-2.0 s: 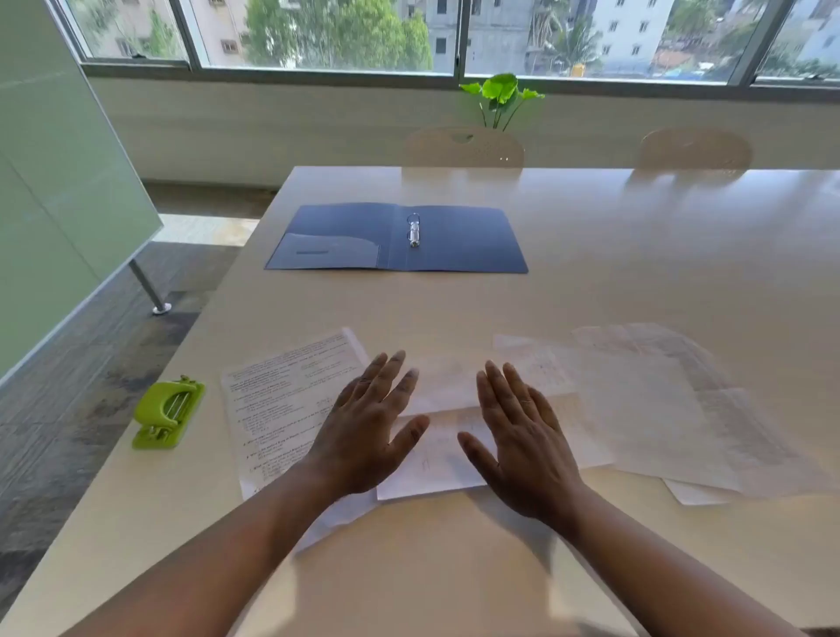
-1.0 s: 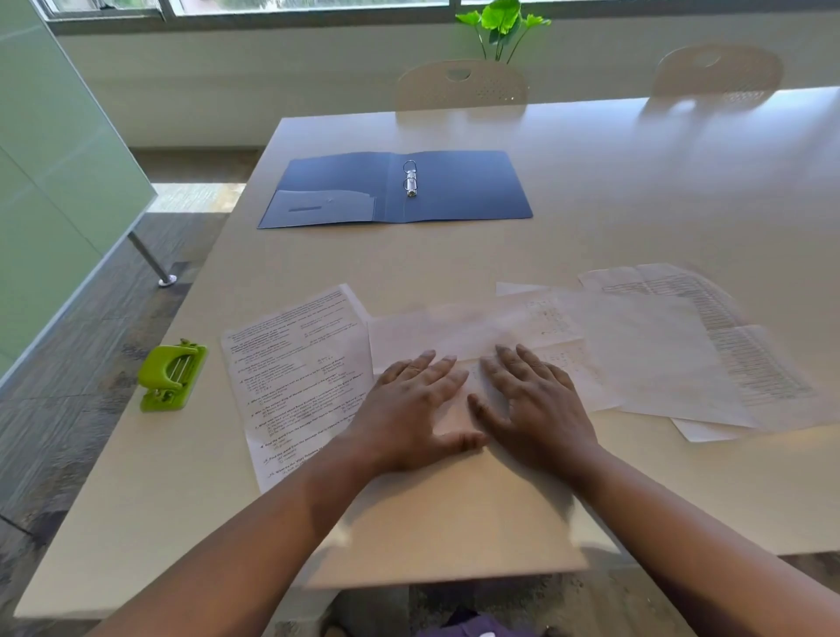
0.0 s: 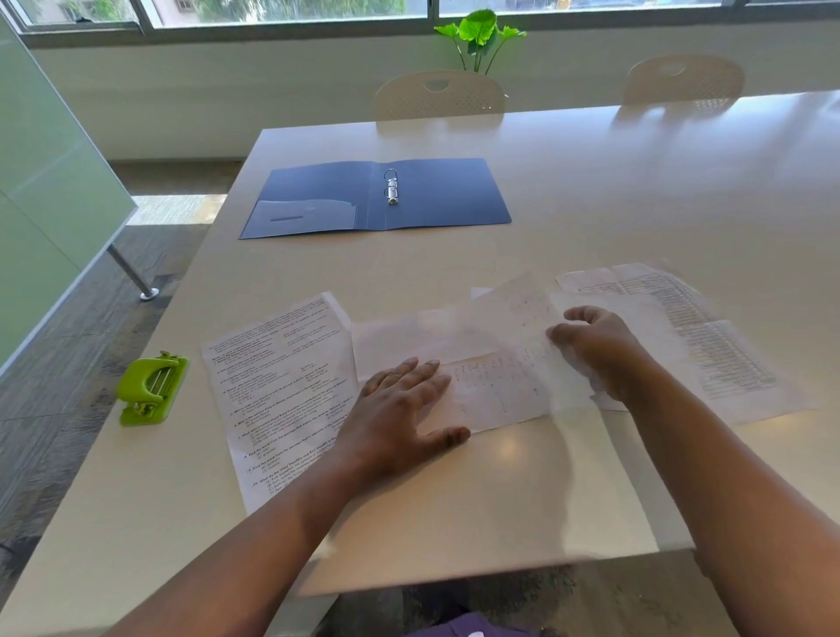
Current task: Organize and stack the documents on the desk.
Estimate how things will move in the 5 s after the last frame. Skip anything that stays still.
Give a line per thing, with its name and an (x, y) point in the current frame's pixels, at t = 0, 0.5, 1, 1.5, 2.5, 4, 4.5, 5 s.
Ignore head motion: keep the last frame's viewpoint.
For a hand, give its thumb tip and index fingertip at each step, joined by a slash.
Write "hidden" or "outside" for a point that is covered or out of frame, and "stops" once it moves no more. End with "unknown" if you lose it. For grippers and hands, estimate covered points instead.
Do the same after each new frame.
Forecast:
white sheet with a small printed table: (475, 361) (482, 353) (477, 284) (421, 282) (449, 346) (445, 327) (463, 327) (458, 334)
white sheet with dense printed text: (291, 397) (291, 397) (291, 397) (291, 397) (291, 397) (317, 404) (327, 388) (334, 388)
left hand: (468, 428)/(445, 366) (476, 411)/(455, 361) (400, 296)/(406, 315) (355, 287)/(371, 287) (441, 303)/(442, 269) (357, 410)/(304, 347) (400, 420)/(357, 351) (344, 371)/(264, 344)
right hand: (547, 333)/(563, 317) (557, 306)/(538, 281) (556, 242)/(559, 245) (488, 291)/(496, 276) (460, 269)/(441, 277) (492, 312)/(486, 313) (510, 315)/(504, 318) (507, 321)/(503, 321)

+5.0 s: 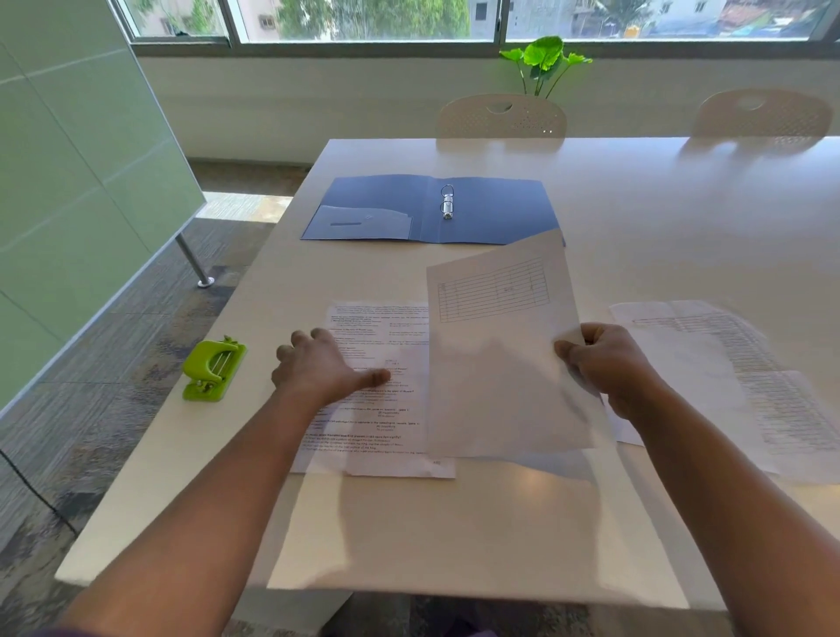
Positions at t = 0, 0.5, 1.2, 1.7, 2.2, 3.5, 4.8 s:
white sheet with a small printed table: (505, 352) (503, 355) (488, 325) (507, 398) hidden hidden hidden
white sheet with dense printed text: (378, 390) (373, 392) (426, 324) (443, 326) (484, 345) (466, 255) (465, 283)
left hand: (389, 375)/(316, 340) (381, 383)/(314, 340) (443, 261)/(439, 211) (507, 324)/(512, 295) (432, 305)/(403, 280) (381, 230)/(380, 232) (394, 300)/(404, 295)
right hand: (557, 344)/(552, 344) (555, 347)/(548, 348) (524, 322)/(509, 306) (511, 331)/(490, 308) (538, 320)/(523, 310) (542, 264)/(542, 257) (495, 336)/(492, 317)

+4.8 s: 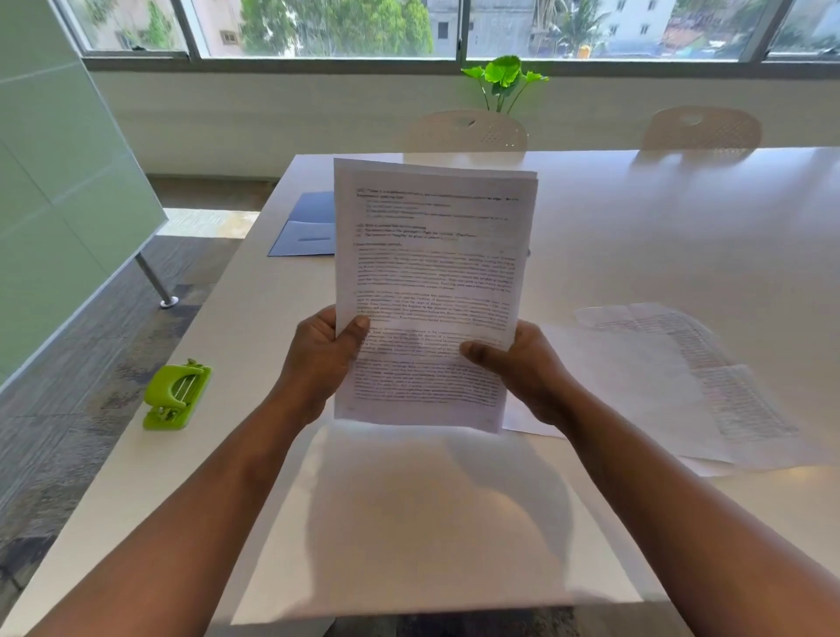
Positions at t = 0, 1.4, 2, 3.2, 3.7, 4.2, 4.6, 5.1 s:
white sheet with dense printed text: (430, 297) (606, 370) (602, 352) (545, 409) (548, 412) hidden hidden hidden
white sheet with a blue and yellow banner: (617, 387) (512, 372) (514, 334) (505, 334) (504, 333) (509, 329) (499, 266) (497, 280)
left hand: (362, 316)/(373, 310) (531, 363)/(513, 324) (512, 327)/(499, 298) (529, 403)/(528, 389) (531, 393)/(534, 388) (514, 367)/(497, 341) (425, 258)/(414, 256) (423, 273)/(411, 250)
right hand: (464, 346)/(461, 328) (667, 392)/(656, 383) (666, 373)/(656, 364) (557, 355)/(550, 352) (573, 351)/(557, 341) (550, 373)/(543, 350) (542, 326)/(534, 301) (536, 296)/(535, 277)

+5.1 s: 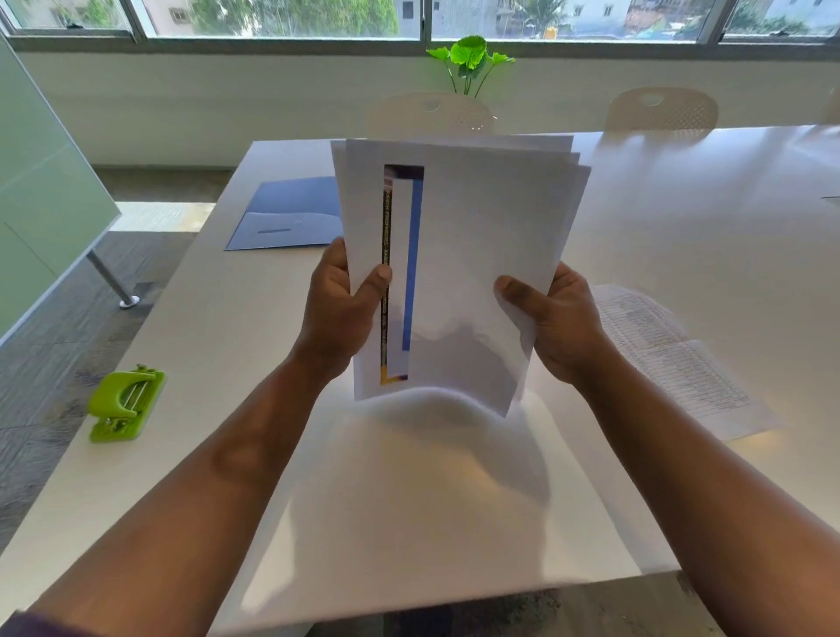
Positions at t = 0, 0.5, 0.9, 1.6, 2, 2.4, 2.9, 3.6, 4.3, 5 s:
white sheet with a blue and yellow banner: (455, 269) (448, 268) (444, 276) (446, 269) (445, 272) (444, 281) (480, 348) (477, 343) (455, 328) (446, 324)
white sheet with a full-page table: (656, 357) (656, 357) (656, 357) (656, 357) (656, 357) (656, 357) (657, 363) (626, 382) (620, 364) (609, 366)
left hand: (383, 263)/(370, 239) (354, 234)/(370, 248) (380, 253)/(376, 245) (410, 288)/(395, 268) (402, 293)/(393, 274) (403, 296)/(403, 291) (440, 337)/(446, 339) (440, 331)/(447, 328) (424, 331)/(427, 325) (421, 331)/(423, 326)
right hand: (500, 283)/(498, 264) (488, 289)/(489, 269) (480, 314)/(480, 292) (483, 318)/(482, 302) (480, 322)/(479, 309) (487, 324)/(488, 313) (618, 347)/(649, 336) (625, 395)/(640, 356) (578, 378)/(589, 343) (548, 369)/(564, 332)

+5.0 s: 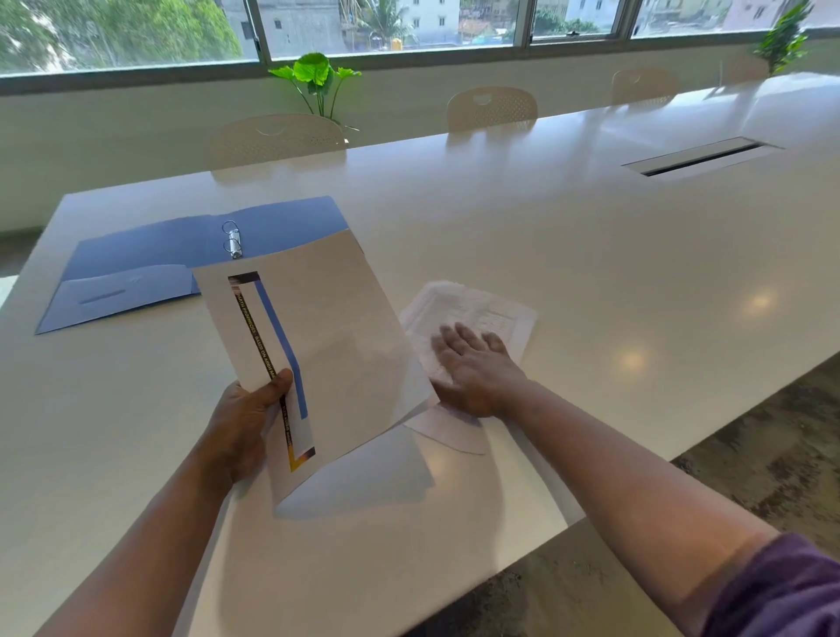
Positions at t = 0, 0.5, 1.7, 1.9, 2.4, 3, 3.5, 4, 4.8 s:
white sheet with a blue and yellow banner: (315, 357) (318, 354) (319, 358) (319, 359) (316, 360) (242, 369) (235, 380) (223, 370) hidden
white sheet with a full-page table: (466, 361) (456, 361) (462, 372) (463, 372) (451, 374) (424, 320) (336, 354) (327, 351) (240, 292)
left hand: (288, 372)/(292, 365) (288, 371)/(292, 362) (291, 369)/(289, 367) (290, 369)/(288, 365) (285, 370)/(287, 368) (203, 381)/(212, 377) (256, 379)/(272, 364) (239, 364)/(270, 355) (212, 307)/(215, 296)
right hand: (421, 376)/(436, 333) (416, 353)/(456, 326) (454, 360)/(498, 337) (458, 359)/(502, 334) (484, 339)/(486, 332) (469, 299)/(467, 305) (406, 317)/(404, 323) (394, 314)/(392, 322) (345, 308)/(336, 284)

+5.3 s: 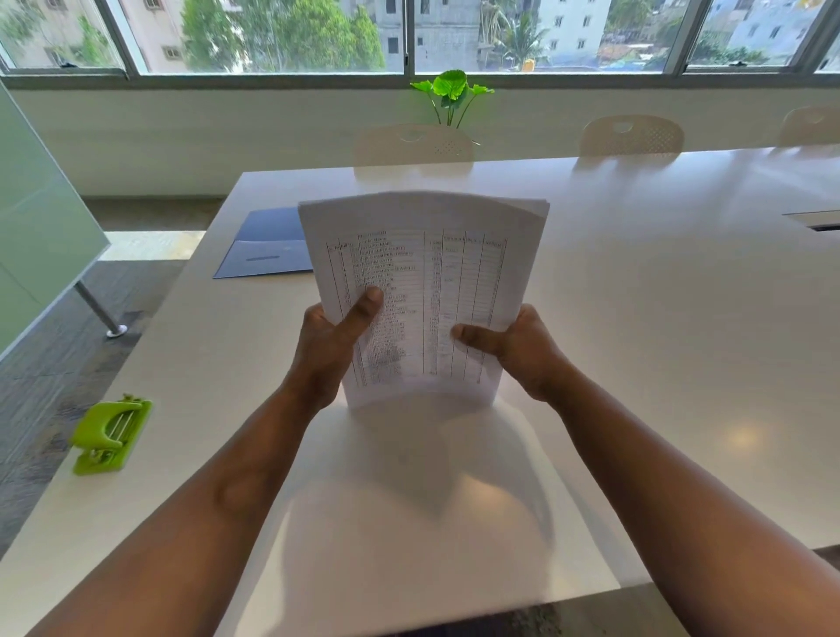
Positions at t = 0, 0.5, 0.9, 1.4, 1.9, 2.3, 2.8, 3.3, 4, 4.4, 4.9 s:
white sheet with a full-page table: (423, 299) (423, 299) (408, 291) (372, 282) (422, 296) (408, 308) (405, 325) (404, 324) (406, 321) (409, 320) (406, 331)
left hand: (378, 289)/(383, 281) (393, 334)/(389, 311) (376, 323)/(375, 315) (379, 327)/(369, 320) (313, 317)/(300, 306) (331, 329)/(320, 295) (345, 335)/(332, 308) (355, 344)/(339, 320) (342, 326)/(335, 305) (354, 335)/(341, 309) (351, 351)/(335, 323)
right hand: (456, 335)/(455, 310) (455, 353)/(453, 326) (464, 331)/(460, 320) (432, 339)/(431, 316) (489, 322)/(486, 309) (488, 327)/(480, 314) (474, 352)/(472, 330) (471, 354)/(467, 331) (481, 339)/(473, 316) (477, 349)/(474, 322) (473, 362)/(468, 332)

